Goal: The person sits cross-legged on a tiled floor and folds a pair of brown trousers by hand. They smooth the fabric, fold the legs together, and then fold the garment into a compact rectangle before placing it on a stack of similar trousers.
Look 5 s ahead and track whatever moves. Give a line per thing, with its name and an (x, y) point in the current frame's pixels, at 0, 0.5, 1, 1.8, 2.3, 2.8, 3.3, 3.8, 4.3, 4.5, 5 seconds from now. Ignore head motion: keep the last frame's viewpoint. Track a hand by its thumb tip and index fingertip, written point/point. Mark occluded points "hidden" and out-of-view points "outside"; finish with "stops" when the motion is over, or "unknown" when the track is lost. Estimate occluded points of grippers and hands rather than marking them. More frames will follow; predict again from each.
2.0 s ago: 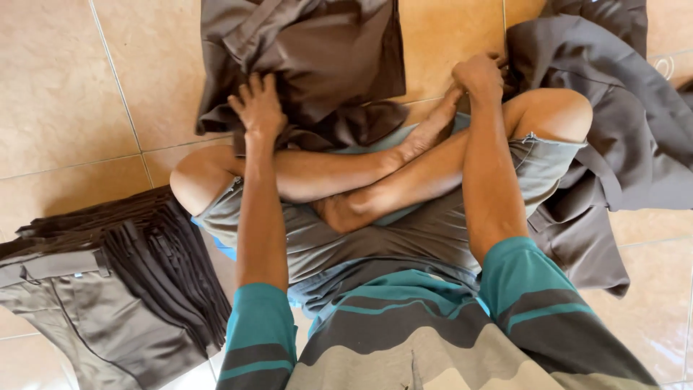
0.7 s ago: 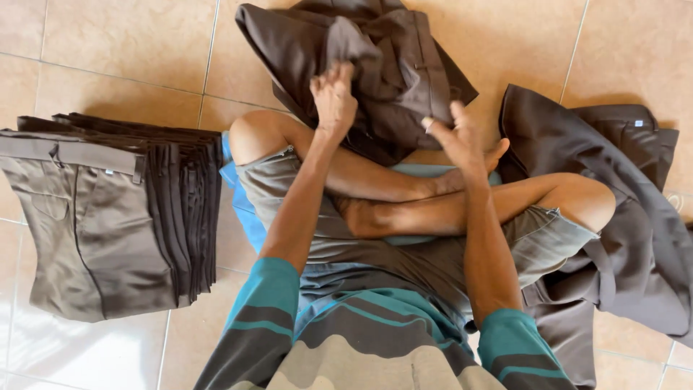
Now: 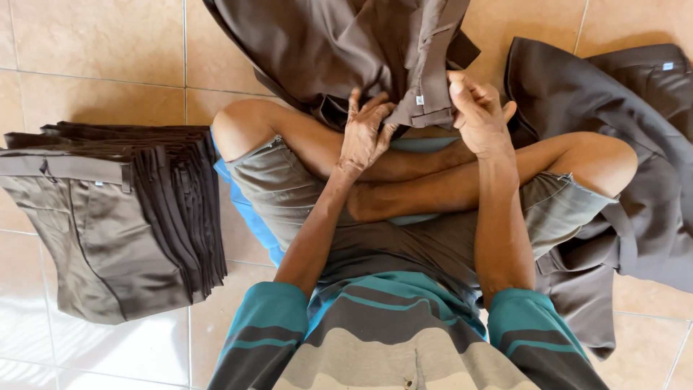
brown trousers: (352, 54) (353, 55) (349, 55) (365, 67) (368, 72) (375, 79) (377, 94) (350, 77) (363, 70) (361, 65) (383, 52)
dark grey-brown trousers: (617, 125) (613, 126) (654, 138) stops
left hand: (397, 120)/(393, 107) (374, 104)/(375, 96) (378, 102)/(377, 95) (374, 93)/(372, 101) (407, 125)/(390, 88) (414, 163)/(401, 115) (396, 175)/(394, 148) (217, 34)/(229, 52) outside/(205, 23) outside/(201, 18) (463, 105)/(469, 78)
right hand: (454, 86)/(445, 77) (492, 67)/(516, 78) (444, 92)/(434, 64) (401, 124)/(412, 108) (431, 119)/(436, 105) (422, 154)/(413, 151) (419, 165)/(424, 148) (442, 111)/(470, 89) (420, 104)/(445, 76) (415, 125)/(427, 123) (481, 104)/(493, 109)

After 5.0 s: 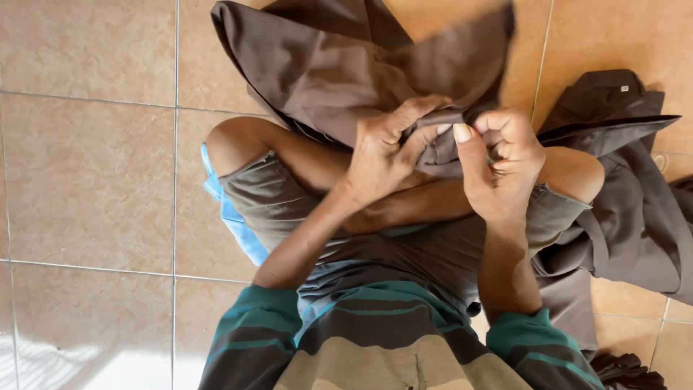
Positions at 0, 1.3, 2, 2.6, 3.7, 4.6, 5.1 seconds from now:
brown trousers: (374, 81) (337, 90) (327, 65) (379, 87) (386, 53) (358, 77) (408, 56)
left hand: (448, 127)/(452, 104) (392, 138)/(387, 104) (149, 90)/(152, 92) (167, 101)/(162, 108) (170, 101)/(167, 107) (168, 96)/(176, 97) (144, 57)/(152, 58)
right hand: (463, 126)/(474, 131) (416, 135)/(421, 113) (433, 102)/(418, 94) (447, 109)/(440, 84) (433, 40)/(444, 23) (506, 119)/(516, 111) (602, 54)/(620, 50)

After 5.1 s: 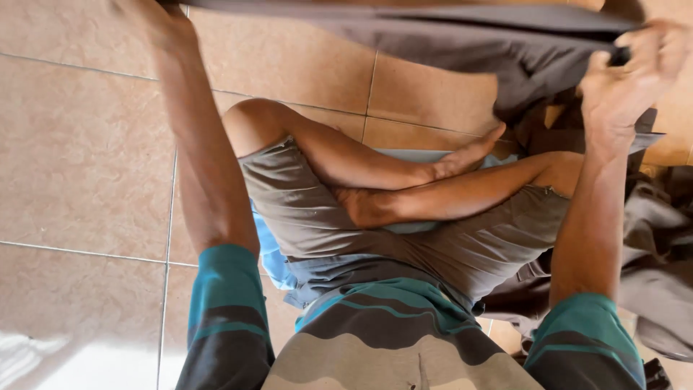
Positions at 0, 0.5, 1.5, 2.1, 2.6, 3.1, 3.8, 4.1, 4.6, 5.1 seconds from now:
brown trousers: (433, 38) (370, 64) (344, 52) (360, 51) (347, 49) (338, 52) (338, 45) (332, 48) stops
left hand: (149, 14)/(156, 18) (297, 115)/(284, 99) (256, 2)/outside (298, 96)/(304, 82) (319, 99)/(318, 62) (308, 68)/(299, 66) (271, 47)/(258, 35) (333, 87)/(329, 46) (337, 108)/(323, 64) (339, 104)/(325, 80)
right hand: (622, 51)/(642, 47) (447, 114)/(439, 110) (457, 99)/(463, 73) (446, 124)/(467, 98) (501, 80)/(506, 104) (498, 98)/(501, 98) (512, 76)/(520, 67) (499, 83)/(502, 80) (491, 84)/(497, 83) (480, 91)/(490, 88)

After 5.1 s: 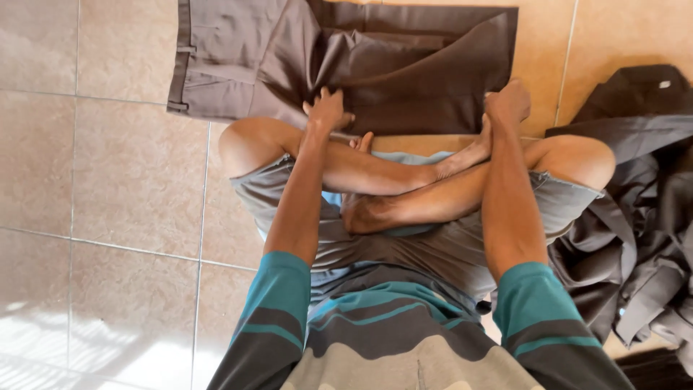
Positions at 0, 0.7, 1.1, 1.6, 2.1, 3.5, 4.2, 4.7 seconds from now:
brown trousers: (341, 67) (335, 67) (334, 62) (336, 66) (343, 61) (346, 84) (320, 72) (353, 67)
left hand: (349, 119)/(337, 98) (363, 32)/(367, 15) (361, 21)/(361, 0) (374, 98)/(349, 59) (379, 100)/(346, 62) (426, 141)/(434, 121) (429, 146)/(443, 136) (414, 106)/(394, 96)
right hand: (495, 94)/(507, 90) (528, 103)/(530, 101) (524, 82)/(534, 82) (535, 80)/(541, 89) (528, 94)/(541, 101) (595, 56)/(598, 61) (451, 88)/(472, 92) (514, 77)/(525, 91)

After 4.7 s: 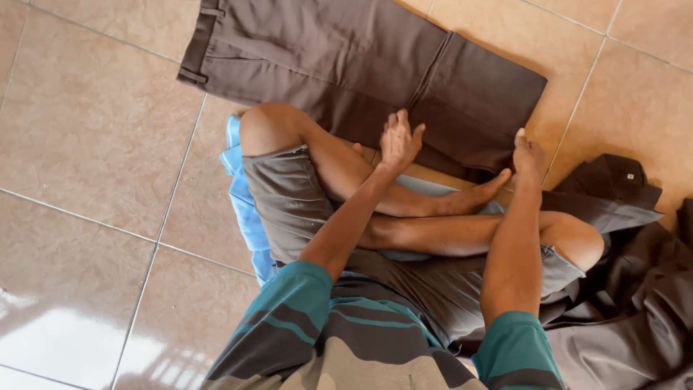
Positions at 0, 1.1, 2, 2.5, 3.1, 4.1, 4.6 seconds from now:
brown trousers: (374, 74) (369, 74) (361, 72) stops
left hand: (425, 131)/(409, 115) (405, 119)/(399, 118) (380, 109)/(372, 112) (376, 109)/(374, 112) (370, 110)/(368, 113) (361, 103)/(361, 103) (363, 106)/(365, 99)
right hand: (520, 131)/(523, 144) (505, 136)/(514, 145) (499, 134)/(510, 145) (488, 136)/(500, 144) (486, 136)/(498, 143) (485, 134)/(498, 140) (497, 120)/(511, 127)

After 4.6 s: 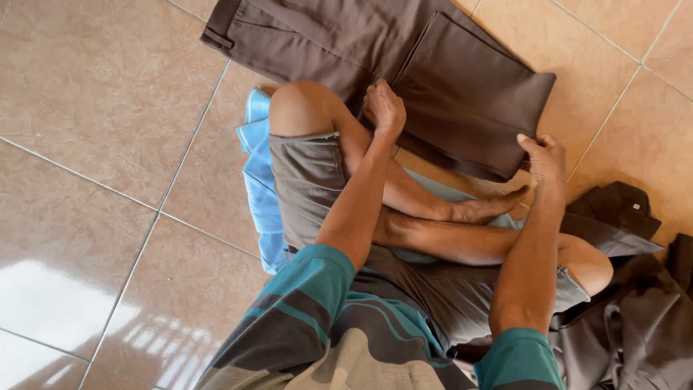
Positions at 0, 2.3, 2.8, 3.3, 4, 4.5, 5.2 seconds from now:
brown trousers: (388, 63) (411, 64) (449, 88) (446, 87) (460, 92) (461, 70) (451, 94)
left hand: (383, 101)/(385, 94) (435, 161)/(442, 156) (390, 77)/(374, 71) (368, 78)/(357, 73) (425, 51)/(417, 38) (507, 117)/(524, 120) (436, 173)/(441, 161)
right hand: (517, 136)/(529, 145) (468, 115)/(469, 127) (520, 139)/(506, 154) (495, 129)/(511, 139) (481, 115)/(495, 105) (534, 99)/(515, 93) (510, 137)/(521, 141)

